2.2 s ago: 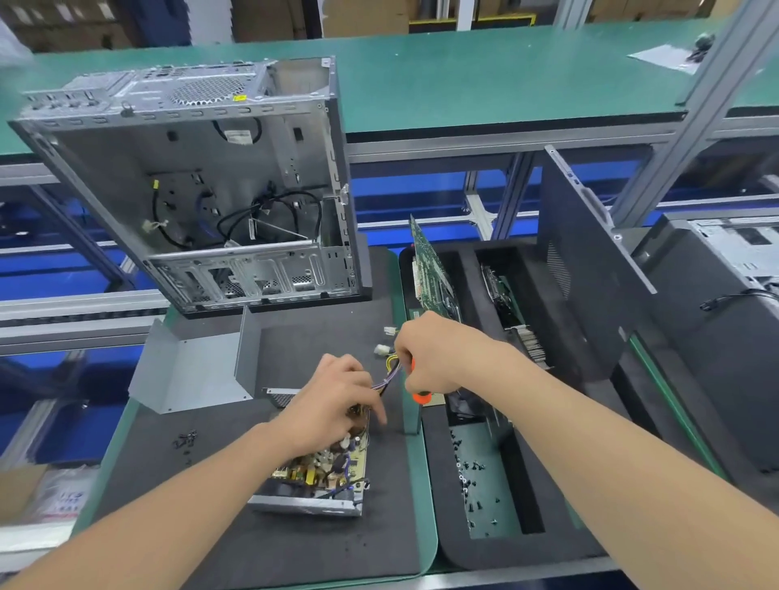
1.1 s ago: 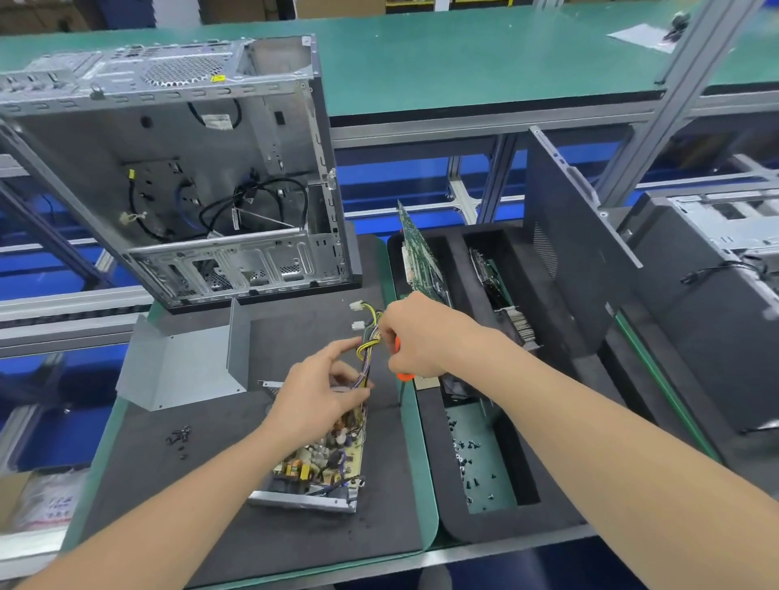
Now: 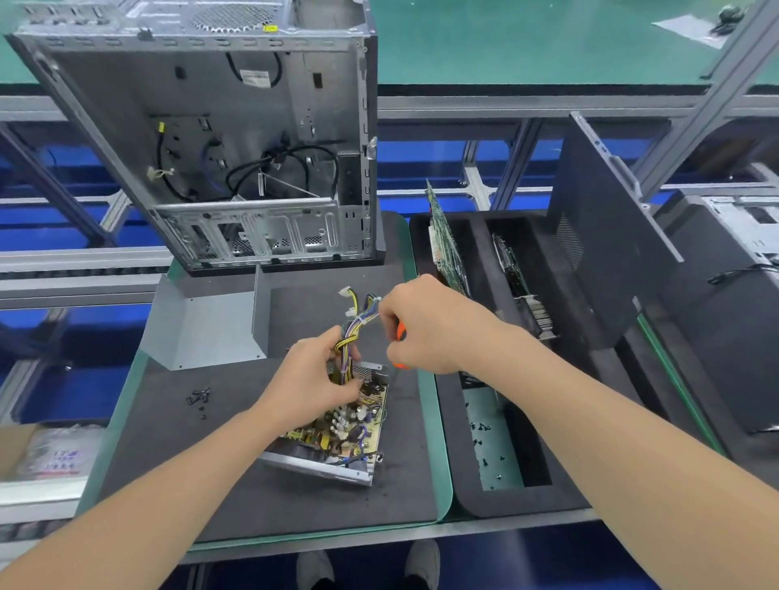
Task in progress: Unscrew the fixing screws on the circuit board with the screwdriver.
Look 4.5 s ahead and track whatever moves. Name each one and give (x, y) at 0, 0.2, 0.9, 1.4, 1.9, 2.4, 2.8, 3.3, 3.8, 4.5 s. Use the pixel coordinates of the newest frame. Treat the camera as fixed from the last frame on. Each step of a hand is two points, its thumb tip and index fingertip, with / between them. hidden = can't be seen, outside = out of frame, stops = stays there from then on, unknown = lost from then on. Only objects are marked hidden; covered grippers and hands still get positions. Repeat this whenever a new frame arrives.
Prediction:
orange-handled screwdriver: (400, 350) (395, 344) (387, 341) (385, 342) (377, 343) (369, 344) (356, 337) (355, 337) (348, 339) (342, 326)
open power supply with circuit board and wires: (335, 433) (333, 432) (329, 433) (330, 433) (324, 429) (319, 420) (309, 413) stops
left hand: (362, 382)/(356, 360) (361, 379)/(359, 357) (361, 377)/(356, 356) (364, 377)/(357, 356) (359, 353)/(352, 330) (368, 354)/(347, 359) (368, 352)/(362, 341) (368, 351)/(355, 350) (372, 348)/(368, 337) (371, 357)/(354, 361)
right hand: (400, 344)/(398, 342) (392, 345)/(390, 343) (388, 346)/(385, 343) (386, 346)/(381, 344) (367, 338)/(372, 337) (361, 321)/(369, 309) (342, 306)/(358, 310) (359, 338)/(353, 338) (345, 304)/(364, 320) (318, 340)/(341, 323)

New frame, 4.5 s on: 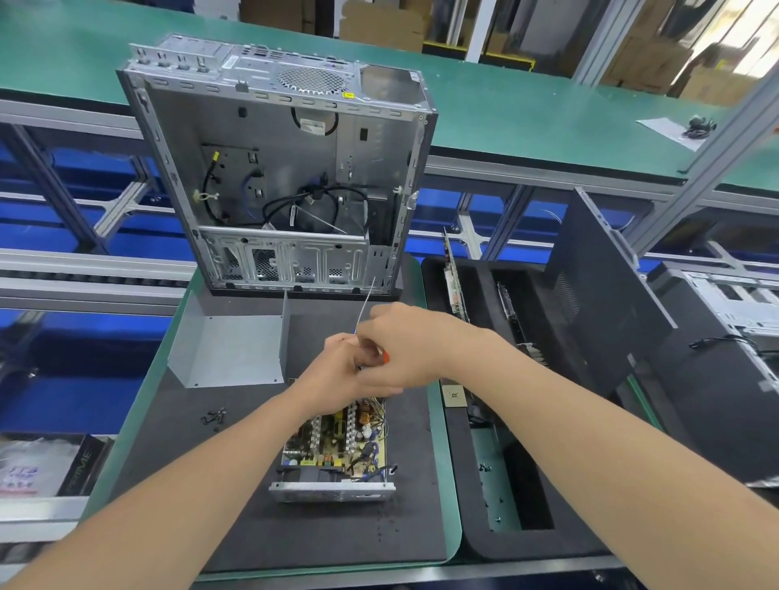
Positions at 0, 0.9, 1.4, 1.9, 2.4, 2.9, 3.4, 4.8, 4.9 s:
orange-handled screwdriver: (382, 359) (384, 369) (387, 363) (387, 367) (386, 371) (389, 372) (391, 374) (417, 370) (425, 367)
left hand: (397, 391)/(383, 393) (397, 388)/(386, 388) (397, 387)/(390, 380) (396, 387)/(387, 384) (398, 391)/(386, 385) (398, 388)/(391, 378) (398, 389)/(387, 386) (379, 394)/(398, 385) (389, 400)/(401, 387)
right hand: (360, 371)/(380, 356) (391, 375)/(390, 375) (389, 358)/(393, 357) (366, 373)/(383, 361) (398, 368)/(389, 371) (346, 345)/(391, 344) (402, 372)/(394, 380) (419, 363)/(418, 368) (425, 359)/(425, 364)

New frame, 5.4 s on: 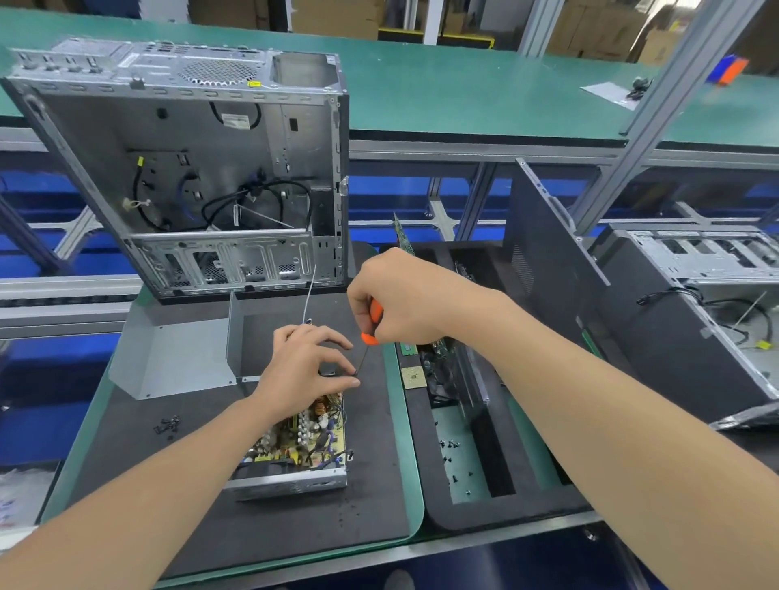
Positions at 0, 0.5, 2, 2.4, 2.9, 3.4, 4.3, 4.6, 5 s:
orange-handled screwdriver: (370, 333) (343, 317) (211, 379) (200, 380) (199, 382) (196, 389) (193, 401) stops
left hand: (361, 383)/(352, 378) (256, 323)/(257, 325) (225, 450)/(234, 422) (229, 430)/(231, 426) (217, 447)/(220, 435) (225, 447)/(229, 439) (230, 448)/(235, 441) (230, 448)/(222, 444) (231, 446)/(238, 438)
right hand: (377, 327)/(371, 332) (354, 305)/(343, 312) (205, 368)/(208, 360) (196, 380)/(193, 361) (182, 390)/(186, 372) (179, 412)/(176, 392) (175, 424)/(174, 407) (175, 430)/(174, 411) (183, 427)/(178, 412)

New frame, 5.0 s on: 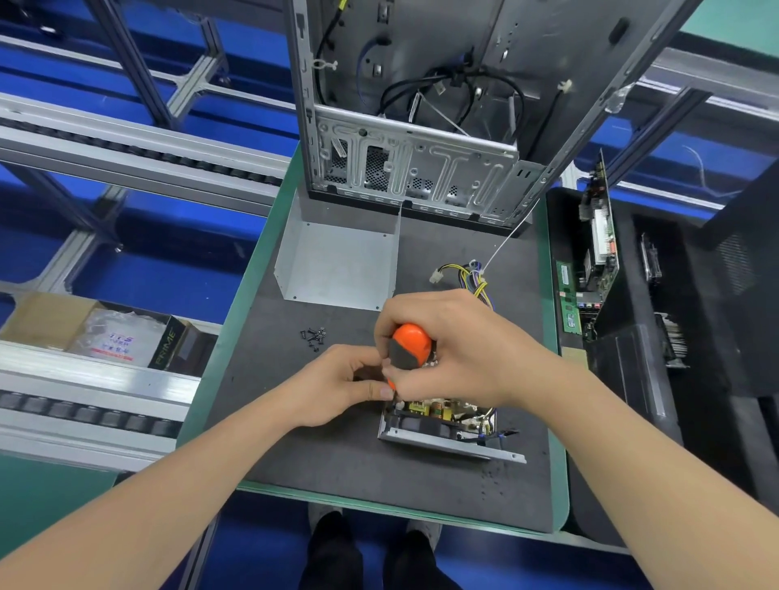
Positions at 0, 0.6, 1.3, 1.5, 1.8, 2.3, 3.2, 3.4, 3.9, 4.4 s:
orange-handled screwdriver: (408, 350) (435, 373) (436, 394) (425, 383) (425, 376) (417, 386) (416, 377) (405, 401) (403, 397) hidden
left hand: (390, 385)/(396, 379) (405, 391)/(424, 384) (405, 387)/(419, 387) (400, 372)/(412, 374) (372, 374)/(381, 376) (374, 377)/(382, 380) (417, 398)/(425, 408) (419, 403)/(432, 414) (419, 399)/(435, 403) (420, 399)/(429, 412)
right hand: (389, 370)/(389, 353) (444, 407)/(412, 413) (467, 388)/(433, 423) (419, 396)/(417, 403) (416, 378)/(412, 379) (405, 388)/(406, 391) (373, 385)/(408, 364) (390, 346)/(431, 356) (400, 391)/(409, 378) (416, 352)/(407, 353)

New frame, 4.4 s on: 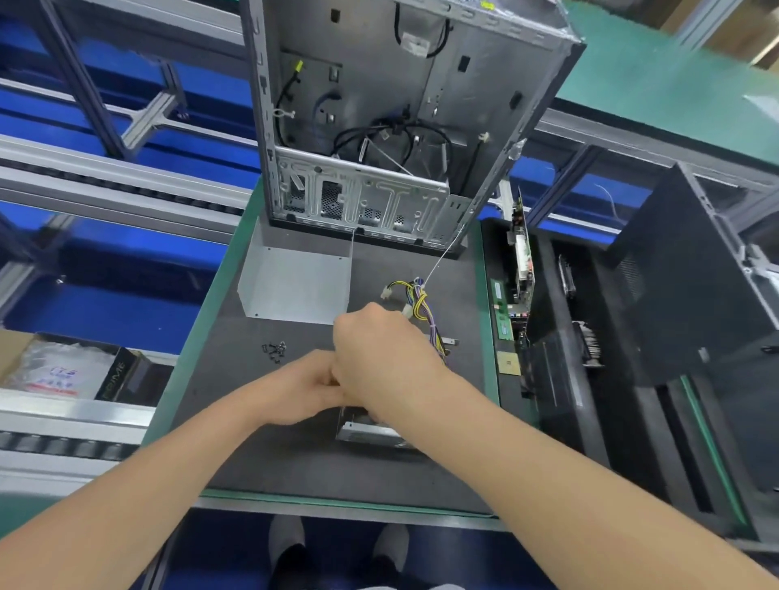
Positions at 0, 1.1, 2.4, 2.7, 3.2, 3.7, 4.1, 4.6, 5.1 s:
orange-handled screwdriver: hidden (360, 388) (366, 379) (363, 372) (363, 372) (357, 383) (360, 372) (356, 365) (362, 376)
left hand: (370, 392)/(377, 402) (371, 393)/(377, 406) (358, 392)/(355, 395) (359, 393)/(362, 381) (355, 387)/(355, 382) (360, 399)/(363, 373) (357, 393)/(346, 383) (365, 398)/(362, 376) (360, 395)/(357, 393)
right hand: (365, 351)/(357, 352) (362, 371)/(366, 360) (368, 381)/(360, 390) (315, 355)/(375, 342) (365, 379)/(347, 371) (326, 354)/(366, 352) (367, 383)/(352, 377) (332, 349)/(364, 343) (352, 385)/(354, 381)

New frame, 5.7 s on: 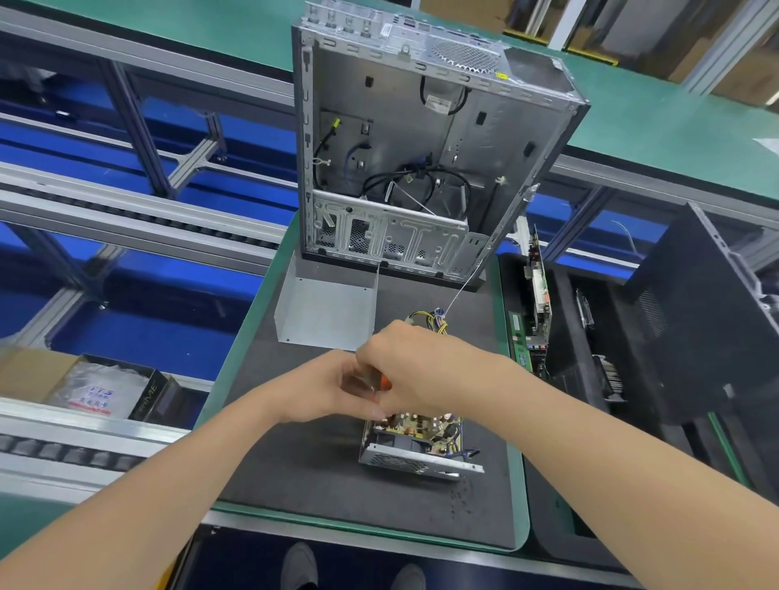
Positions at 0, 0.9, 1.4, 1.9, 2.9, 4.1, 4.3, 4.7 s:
orange-handled screwdriver: (383, 384) (388, 396) (384, 389) (389, 393) (412, 351) (550, 411) (549, 406) (522, 403)
left hand: (383, 413)/(383, 400) (380, 415)/(380, 409) (385, 418)/(381, 397) (339, 427)/(356, 425) (316, 384)/(316, 382) (477, 442)/(469, 440) (465, 428)/(466, 424) (443, 411)/(461, 409)
right hand: (384, 397)/(380, 389) (394, 397)/(381, 407) (351, 372)/(396, 371) (402, 388)/(384, 401) (411, 355)/(403, 350) (539, 403)/(555, 394) (539, 398)/(556, 388) (514, 394)/(528, 387)

